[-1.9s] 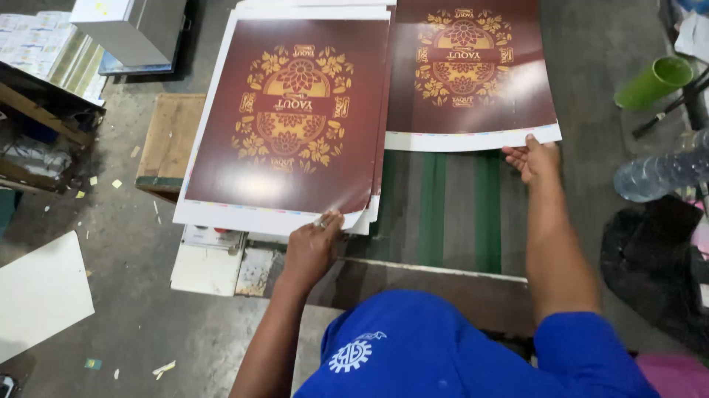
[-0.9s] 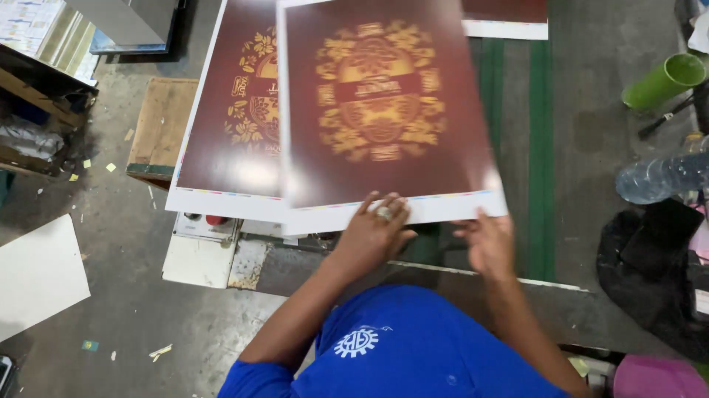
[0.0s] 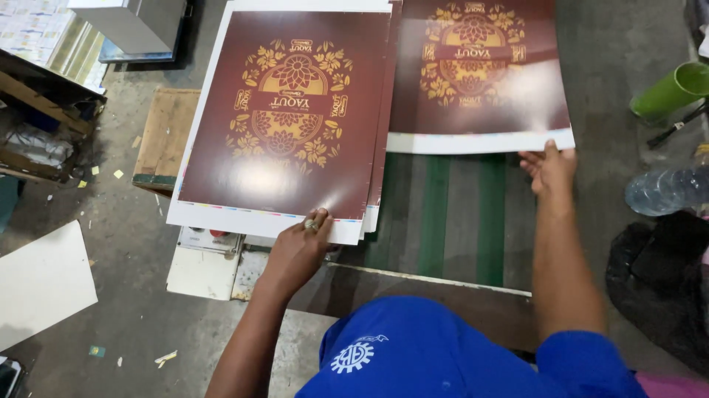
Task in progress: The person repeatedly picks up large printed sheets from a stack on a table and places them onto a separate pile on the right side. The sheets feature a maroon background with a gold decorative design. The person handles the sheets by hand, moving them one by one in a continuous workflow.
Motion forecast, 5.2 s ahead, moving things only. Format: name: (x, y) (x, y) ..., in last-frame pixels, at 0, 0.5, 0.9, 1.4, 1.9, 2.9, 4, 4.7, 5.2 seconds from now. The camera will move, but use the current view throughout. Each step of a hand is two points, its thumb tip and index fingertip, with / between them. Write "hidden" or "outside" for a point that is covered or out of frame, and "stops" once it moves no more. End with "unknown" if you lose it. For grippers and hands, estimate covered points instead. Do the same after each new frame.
maroon and gold printed sheet: (474, 54) (487, 33) (487, 33) hidden hidden hidden hidden hidden hidden
maroon and gold printed sheet: (290, 104) (315, 101) (403, 122) (488, 138) (480, 70) hidden hidden hidden hidden
maroon and gold printed sheet: hidden (222, 149) (222, 149) (266, 160) (298, 141) (461, 132) (477, 65) (498, 15) hidden
maroon and gold printed sheet: hidden hidden hidden hidden hidden (288, 110) (287, 103) (355, 108) (499, 159)
left hand: (328, 245)/(326, 216) (371, 228)/(371, 206) (381, 250)/(376, 223) (312, 229)/(315, 212) (316, 246)/(326, 222) (364, 244)/(353, 217) (335, 234)/(337, 215) (417, 249)/(422, 220) (348, 245)/(332, 208)
right hand: (551, 139)/(548, 136) (431, 215)/(428, 192) (510, 225)/(515, 211) (569, 249)/(576, 236) (543, 160)/(534, 158) (554, 253)/(560, 242) (546, 155)/(544, 153) (426, 247)/(419, 224) (576, 277)/(577, 266)

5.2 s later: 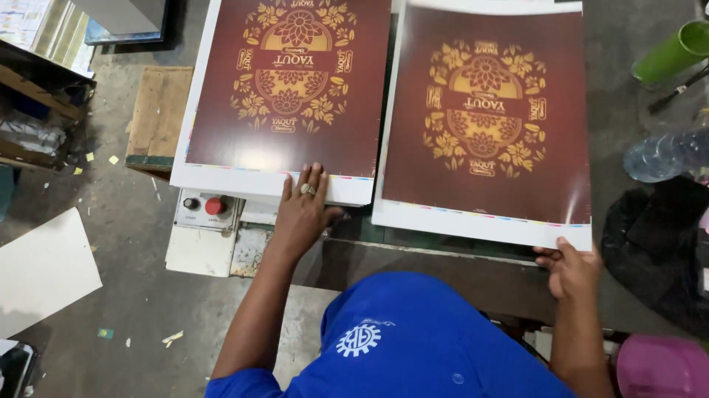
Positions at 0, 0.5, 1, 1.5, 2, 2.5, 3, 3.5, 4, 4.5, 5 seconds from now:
maroon and gold printed sheet: (484, 106) (471, 65) (491, 2) (491, 2) hidden hidden hidden hidden hidden hidden hidden
maroon and gold printed sheet: (294, 62) (297, 69) (294, 64) (368, 75) (482, 116) (471, 73) (479, 7) (479, 7) hidden hidden hidden
maroon and gold printed sheet: hidden hidden hidden (238, 64) (238, 64) (298, 64) (303, 67) (416, 105) (496, 137) (478, 66) (486, 25)
maroon and gold printed sheet: hidden hidden hidden hidden hidden hidden hidden (283, 76) (283, 76) (299, 77) (334, 87)
left hand: (339, 210)/(322, 173) (312, 192)/(316, 178) (301, 186)/(304, 173) (416, 228)/(411, 199) (335, 203)/(318, 168) (318, 193)/(320, 180) (318, 185)/(320, 172) (404, 208)/(403, 182) (316, 199)/(323, 176) (318, 208)/(327, 186) (410, 215)/(414, 194)
right hand: (562, 236)/(562, 226) (539, 173)/(541, 162) (522, 154)/(530, 147) (450, 199)/(449, 190) (557, 240)/(562, 232) (528, 176)/(527, 170) (490, 173)/(492, 160) (513, 220)/(517, 207) (564, 259)/(571, 252) (525, 168)/(520, 164) (427, 220)/(421, 199)

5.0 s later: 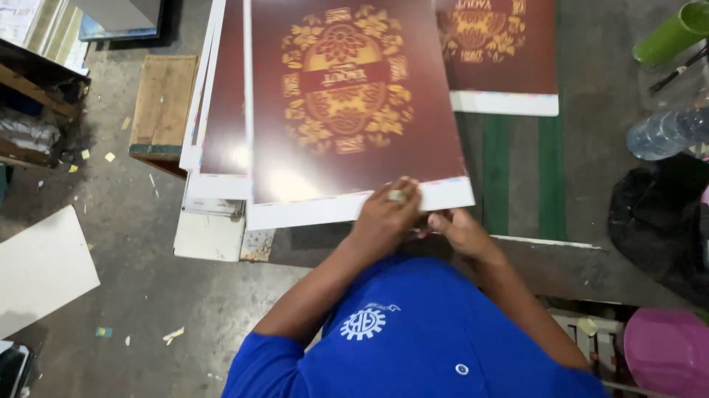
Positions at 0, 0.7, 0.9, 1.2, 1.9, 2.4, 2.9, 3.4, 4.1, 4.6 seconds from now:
maroon and gold printed sheet: (347, 78) (493, 127) (481, 141) (475, 113) (473, 61) (473, 61) hidden hidden hidden hidden
maroon and gold printed sheet: (228, 88) (304, 70) (301, 75) (304, 78) (336, 117) (466, 112) (479, 142) (477, 89) (459, 31) (459, 31)
maroon and gold printed sheet: hidden hidden hidden hidden (218, 100) (218, 100) (295, 77) (290, 73) (353, 115) (478, 121)
left hand: (414, 210)/(417, 189) (315, 193)/(318, 174) (308, 180)/(311, 172) (322, 200)/(323, 180) (416, 231)/(412, 211) (342, 217)/(326, 176) (299, 184)/(304, 172) (291, 184)/(296, 168) (402, 232)/(400, 206) (298, 185)/(301, 159)
right hand: (429, 216)/(424, 195) (574, 251)/(581, 239) (555, 253)/(562, 242) (533, 214)/(534, 208) (438, 215)/(429, 203) (547, 232)/(550, 224) (547, 256)/(551, 247) (531, 190)/(524, 190) (470, 210)/(467, 204) (560, 251)/(569, 233)

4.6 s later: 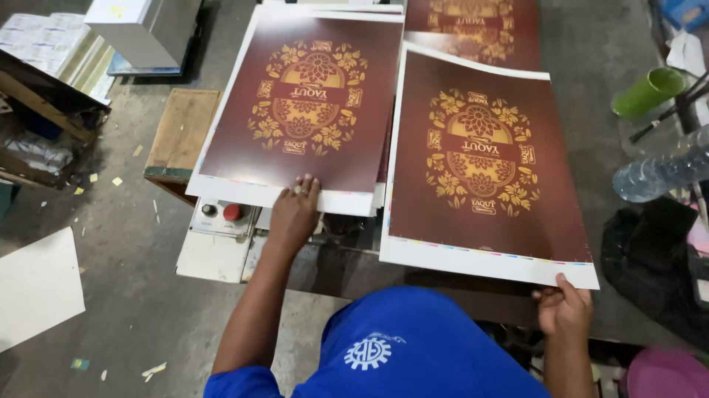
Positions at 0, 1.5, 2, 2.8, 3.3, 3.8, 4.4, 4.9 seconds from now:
maroon and gold printed sheet: (479, 149) (469, 68) (469, 68) hidden hidden hidden hidden hidden
maroon and gold printed sheet: (307, 95) (362, 127) (469, 147) (469, 123) (437, 63) (437, 63) (437, 63) hidden
maroon and gold printed sheet: hidden (249, 105) (249, 105) (312, 92) (324, 103) (419, 122) (476, 164) (469, 107)
maroon and gold printed sheet: hidden hidden hidden hidden (219, 127) (219, 127) (306, 91) (309, 94)
left hand: (309, 202)/(314, 178) (400, 253)/(399, 224) (322, 207)/(305, 176) (310, 204)/(312, 191) (370, 223)/(371, 207) (343, 207)/(341, 188) (305, 181)/(304, 180) (309, 200)/(312, 185)
right hand: (560, 275)/(568, 259) (453, 236)/(447, 229) (552, 270)/(552, 256) (526, 217)/(523, 212) (460, 236)/(456, 221) (520, 233)/(523, 225) (554, 284)/(559, 276) (531, 204)/(531, 198)

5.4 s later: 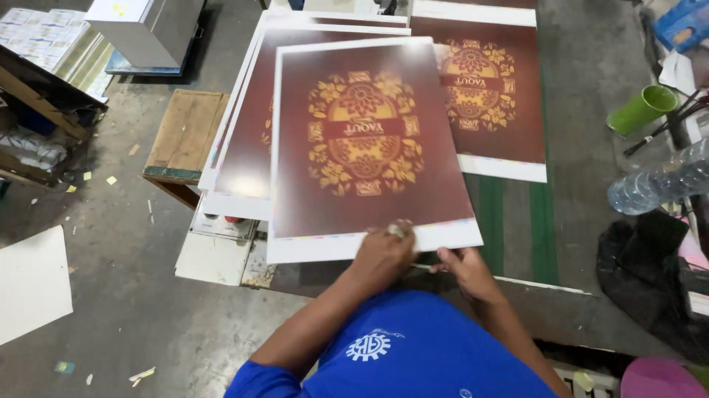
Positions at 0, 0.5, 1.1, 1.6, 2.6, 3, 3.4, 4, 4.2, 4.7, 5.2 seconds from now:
maroon and gold printed sheet: (363, 129) (477, 138) (477, 163) (462, 53) (462, 53) (462, 53) hidden hidden hidden hidden hidden
maroon and gold printed sheet: (249, 122) (249, 122) (316, 117) (295, 127) (467, 179) (462, 165) (466, 134) (465, 90) (467, 44) stops
maroon and gold printed sheet: hidden hidden hidden hidden (277, 102) (309, 100) (320, 105) (315, 99) (307, 81) (376, 122) (480, 160)
maroon and gold printed sheet: hidden hidden hidden hidden hidden hidden hidden hidden hidden (268, 101) (315, 94)
left hand: (415, 249)/(410, 231) (358, 236)/(349, 196) (329, 202)/(328, 192) (338, 228)/(344, 211) (320, 199)/(316, 190) (317, 198)/(314, 198) (315, 203)/(317, 192) (304, 202)/(305, 190) (317, 206)/(321, 189) (387, 225)/(386, 193) (324, 210)/(326, 187)
right hand: (441, 249)/(442, 228) (560, 263)/(567, 249) (537, 277)/(543, 268) (486, 243)/(478, 236) (561, 293)/(564, 285) (533, 282)/(539, 274) (531, 227)/(529, 222) (524, 176)/(514, 175) (492, 197)/(492, 186) (486, 228)/(485, 222) (551, 284)/(555, 275)

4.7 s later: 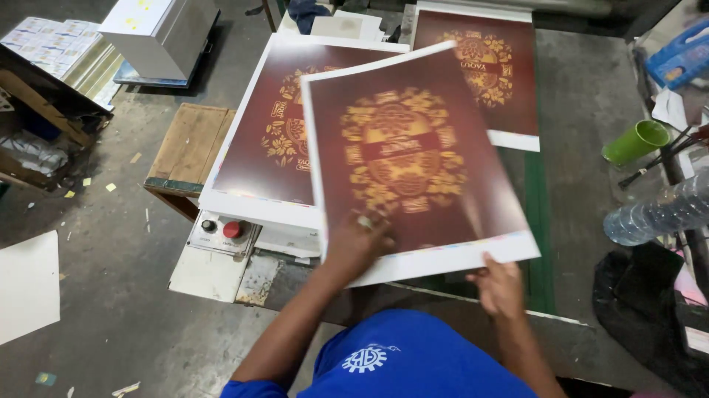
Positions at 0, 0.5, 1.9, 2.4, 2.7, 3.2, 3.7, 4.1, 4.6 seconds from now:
maroon and gold printed sheet: (401, 148) (488, 188) (502, 73) (502, 73) hidden hidden hidden hidden hidden
maroon and gold printed sheet: (286, 116) (332, 113) (444, 151) (490, 194) (485, 162) (481, 90) (481, 90) (481, 90) hidden
maroon and gold printed sheet: hidden hidden (324, 117) (331, 117) (332, 113) (361, 141) (460, 170) (486, 205) (476, 184)
maroon and gold printed sheet: hidden hidden hidden hidden hidden (256, 113) (256, 113) (326, 106) (335, 118)
left hand: (392, 244)/(393, 213) (329, 225)/(333, 203) (363, 238)/(363, 213) (324, 210)/(324, 204) (329, 221)/(335, 207) (413, 261)/(413, 242) (339, 232)/(332, 184) (319, 192)/(321, 187) (342, 229)/(336, 222)
right hand: (487, 254)/(486, 248) (549, 314)/(553, 306) (516, 273)/(520, 264) (550, 320)/(554, 315) (531, 269)/(531, 265) (445, 265)/(444, 249) (541, 293)/(544, 280) (562, 325)/(565, 318) (528, 293)/(531, 287)

